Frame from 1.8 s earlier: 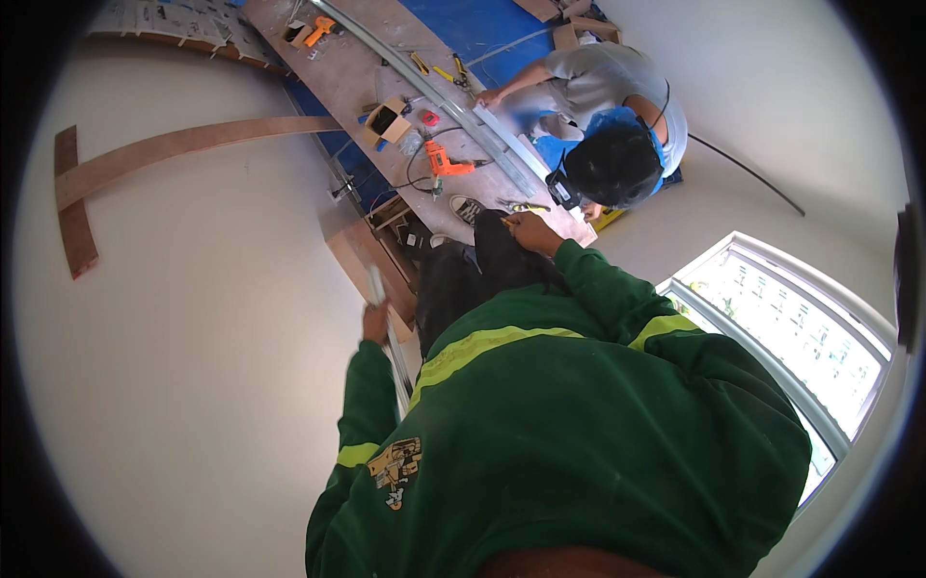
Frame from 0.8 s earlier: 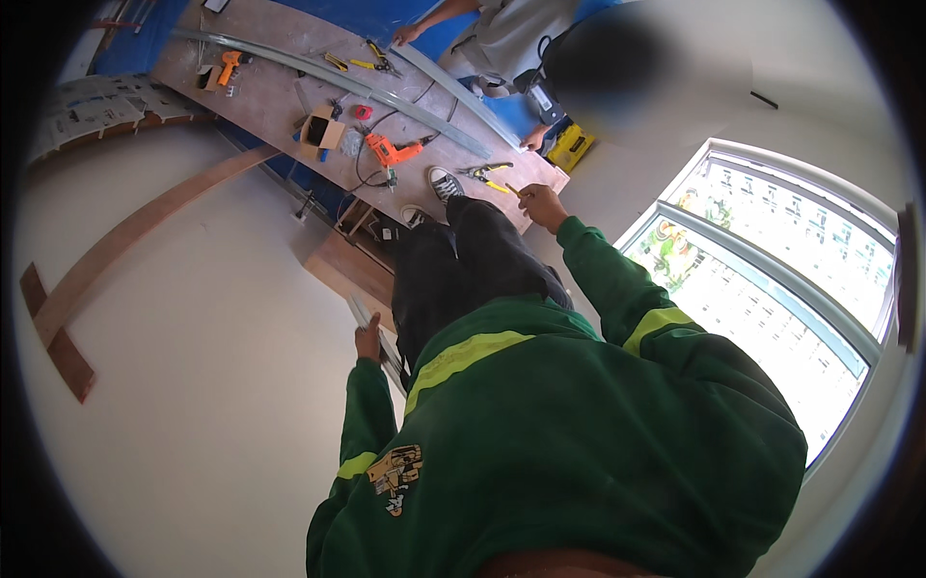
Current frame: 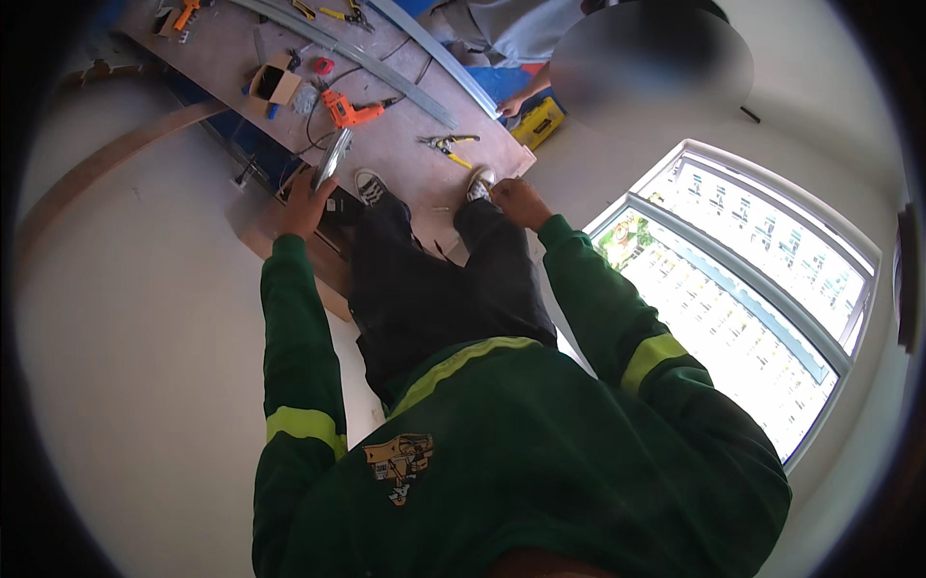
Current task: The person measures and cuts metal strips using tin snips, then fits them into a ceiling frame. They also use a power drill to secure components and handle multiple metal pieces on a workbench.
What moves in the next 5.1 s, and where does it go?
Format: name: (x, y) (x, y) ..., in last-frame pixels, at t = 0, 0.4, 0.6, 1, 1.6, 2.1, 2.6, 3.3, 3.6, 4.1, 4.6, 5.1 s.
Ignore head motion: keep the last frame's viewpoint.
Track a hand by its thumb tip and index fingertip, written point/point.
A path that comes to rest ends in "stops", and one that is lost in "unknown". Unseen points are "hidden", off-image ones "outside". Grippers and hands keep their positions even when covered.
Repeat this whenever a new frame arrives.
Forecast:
short silver metal channel: (327, 166) (355, 173) (367, 145) (387, 93) (388, 85) (402, 94) (385, 86) (374, 71) (372, 66) (370, 64) (371, 66) (385, 66)
yellow-handled tin snips: (446, 146) (446, 146) (446, 146) (446, 146) (446, 146) (442, 147) (449, 112) (422, 88) (417, 81) (413, 78) (416, 81) (422, 79)
short yellow pencil: (488, 184) (516, 181) (507, 168) (449, 142) (389, 120) stops
left hand: (333, 178)/(321, 169) (360, 187)/(348, 187) (378, 160)/(361, 153) (393, 104)/(375, 91) (393, 96)/(376, 82) (405, 105)/(392, 86) (394, 96)/(372, 80) (387, 82)/(358, 67) (390, 72)/(362, 61) (390, 69)/(361, 61) (392, 72)/(360, 63) (397, 80)/(372, 61)
right hand: (495, 196)/(495, 196) (516, 191)/(514, 191) (508, 181)/(509, 180) (447, 156)/(447, 154) (417, 135)/(412, 121) (454, 168)/(460, 131) (463, 127)/(459, 114) (435, 107)/(425, 85) (428, 101)/(421, 75) (423, 98)/(416, 73) (427, 98)/(420, 73) (432, 96)/(430, 81)

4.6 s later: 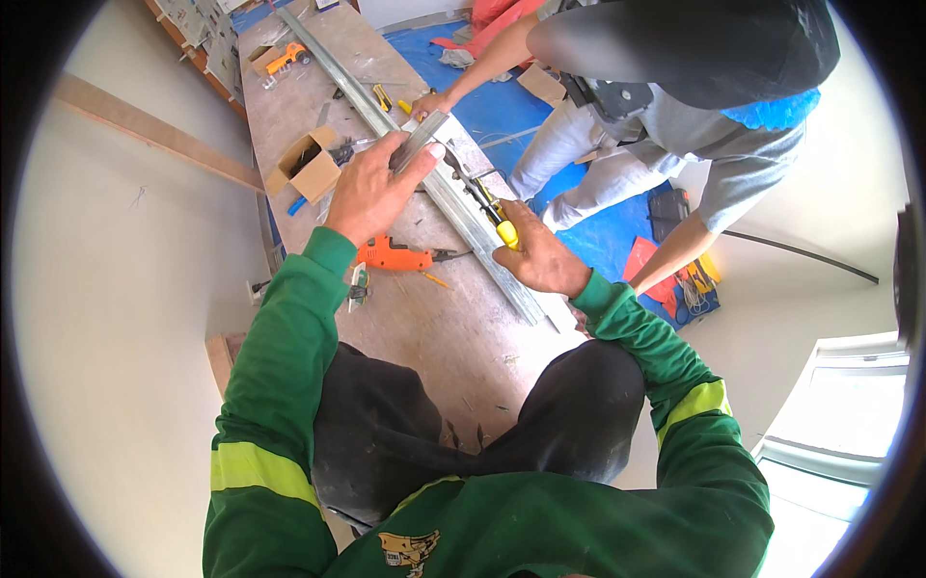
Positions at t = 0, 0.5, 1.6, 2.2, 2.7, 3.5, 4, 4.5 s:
short silver metal channel: (412, 144) (436, 152) (420, 170) (445, 188) (400, 240) (433, 249) (438, 259) (456, 204)
yellow-handled tin snips: (486, 202) (498, 206) (494, 219) (517, 228) (538, 244) (560, 256) (563, 259) (547, 228)
left hand: (441, 154)/(403, 144) (449, 181)/(420, 143) (433, 204)/(422, 167) (456, 226)/(437, 158) (479, 246)/(481, 166) (500, 263)/(527, 179) (502, 267)/(529, 184) (477, 223)/(475, 154)
right hand: (500, 251)/(500, 203) (509, 249)/(512, 224) (495, 265)/(503, 213) (509, 255)/(519, 196) (522, 242)/(534, 182) (540, 241)/(566, 175) (540, 243)/(562, 183) (543, 237)/(550, 200)

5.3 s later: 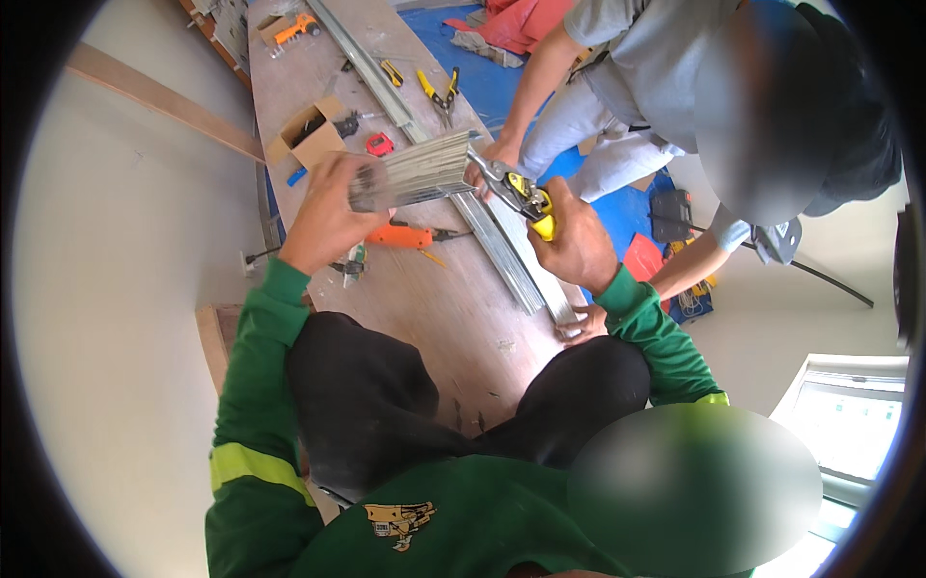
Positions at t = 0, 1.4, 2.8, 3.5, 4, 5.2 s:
short silver metal channel: (405, 176) (357, 83) (387, 80) (341, 16) (397, 50) (289, 63)
yellow-handled tin snips: (518, 192) (486, 240) (476, 258) (487, 121) (418, 207) (486, 206)
left hand: (385, 210)/(369, 157) (287, 32)/(349, 9) (318, 2)/outside (358, 13)/(380, 20) (377, 21)/(413, 36) (297, 15)/(259, 24)
right hand: (533, 228)/(546, 201) (504, 304)/(493, 271) (507, 289)/(511, 263) (473, 183)/(496, 167) (466, 220)/(464, 171) (490, 267)/(490, 231)

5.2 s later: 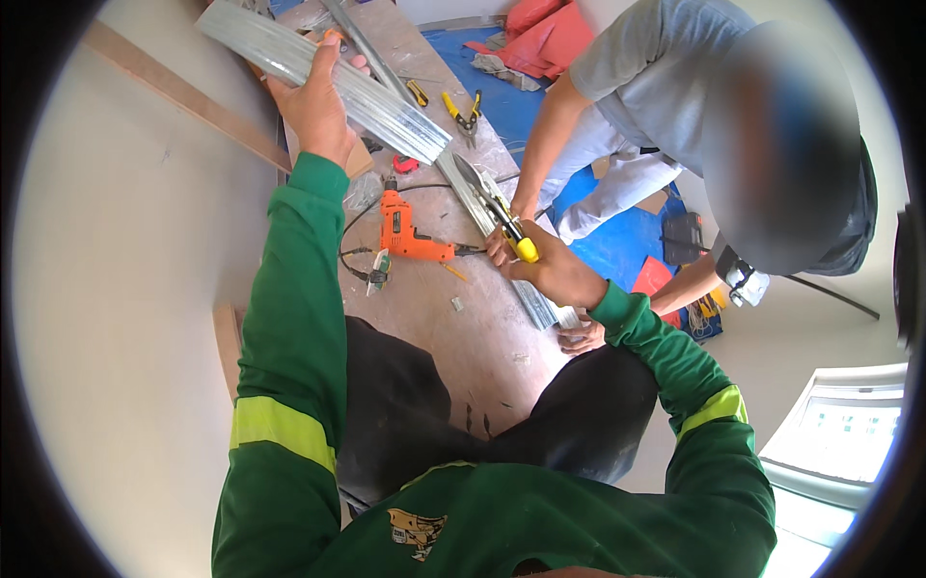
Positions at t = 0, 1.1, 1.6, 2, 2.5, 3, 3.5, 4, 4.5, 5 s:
short silver metal channel: (330, 79) (346, 77) (340, 76) (346, 76) (349, 81) (345, 85) (303, 88) (346, 66) (344, 79) (347, 103)
yellow-handled tin snips: (502, 217) (499, 210) (499, 208) (500, 210) (500, 210) (496, 216) (457, 130) (460, 108) (432, 136) (424, 166)
left hand: (339, 37)/(302, 41) (365, 42)/(316, 39) (358, 41)/(306, 40) (364, 40)/(316, 38) (367, 45)/(323, 42) (348, 43)/(321, 43) (322, 53)/(286, 46) (376, 48)/(340, 36) (361, 62)/(347, 50) (341, 56)/(356, 72)
right hand: (504, 271)/(505, 240) (500, 260)/(500, 232) (498, 261)/(500, 231) (497, 261)/(500, 228) (500, 258)/(508, 236) (498, 263)/(503, 249) (434, 165)/(440, 164) (435, 164)/(446, 148) (424, 175)/(439, 155) (421, 197)/(435, 169)

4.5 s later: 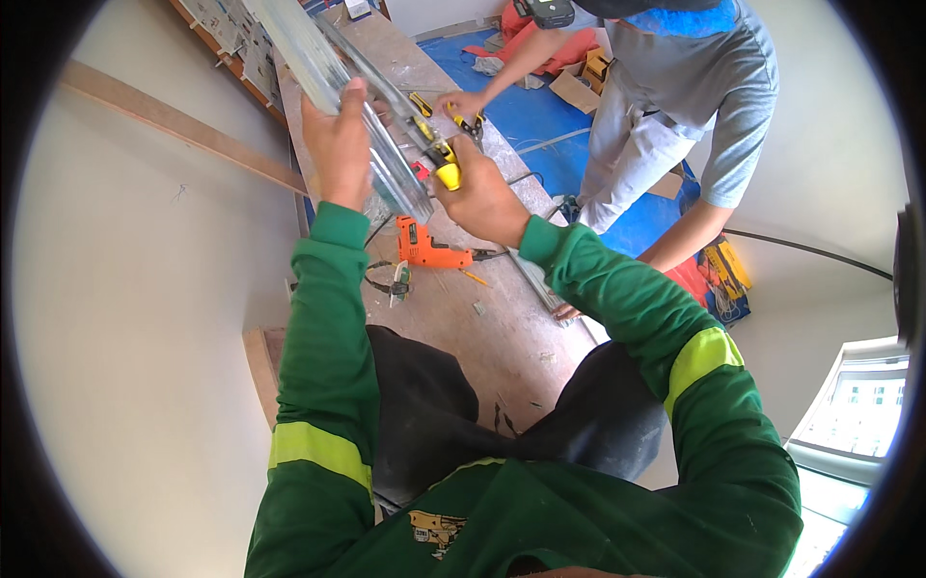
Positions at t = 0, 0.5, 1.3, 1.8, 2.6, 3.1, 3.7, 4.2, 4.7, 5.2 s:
short silver metal channel: (342, 101) (347, 124) (338, 143) (309, 123) (292, 156) (292, 123) (320, 158) (365, 165) (373, 162) (387, 164)
yellow-handled tin snips: (433, 146) (429, 175) (411, 185) (369, 184) (408, 154) (391, 149) (475, 222) (469, 271) (476, 268) (468, 271)
left hand: (354, 83)/(340, 74) (335, 80)/(353, 93) (316, 96)/(349, 99) (311, 89)/(323, 97) (252, 128)/(285, 92) (271, 96)/(298, 76) (276, 110)/(325, 110) (336, 94)/(384, 110) (344, 96)/(386, 102) (366, 91)/(409, 106)
right hand: (430, 184)/(443, 164) (429, 206)/(439, 177) (410, 216)/(411, 188) (411, 196)/(405, 162) (403, 214)/(405, 190) (385, 204)/(402, 178) (509, 264)/(496, 240) (517, 302)/(489, 273) (522, 299)/(498, 271) (515, 303)/(489, 267)

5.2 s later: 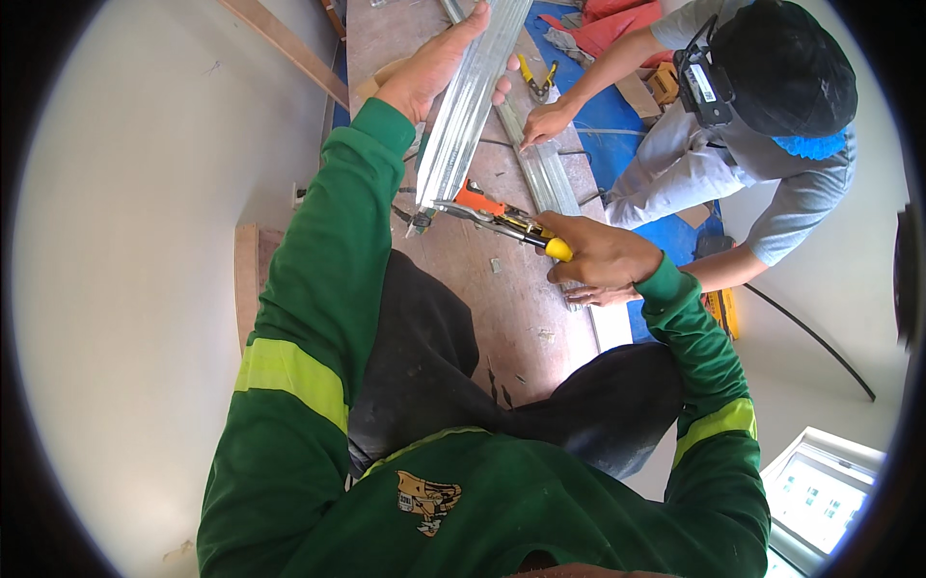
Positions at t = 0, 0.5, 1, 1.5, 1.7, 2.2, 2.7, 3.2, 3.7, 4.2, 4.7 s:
short silver metal channel: (472, 90) (473, 88) (473, 89) (476, 101) (478, 96) (479, 101) (498, 110) (464, 102) (425, 54) (431, 38) (458, 25)
yellow-handled tin snips: (515, 228) (515, 225) (517, 234) (516, 248) (514, 245) (514, 237) (513, 256) (520, 270) (529, 309) (539, 326) (539, 326)
left hand: (484, 8)/(514, 41) (485, 7)/(514, 41) (487, 8)/(514, 39) (490, 15)/(521, 52) (496, 13)/(529, 51) (505, 6)/(538, 46) (532, 33)/(556, 71) (484, 18)/(499, 52) outside/(438, 17) outside outside
right hand: (555, 277)/(536, 232) (552, 275)/(535, 231) (551, 282)/(538, 237) (558, 275)/(546, 244) (559, 275)/(549, 245) (552, 267)/(555, 247) (533, 294)/(538, 262) (534, 296)/(542, 276) (528, 349)/(541, 300) (518, 344)/(526, 309) (614, 246)/(616, 231)

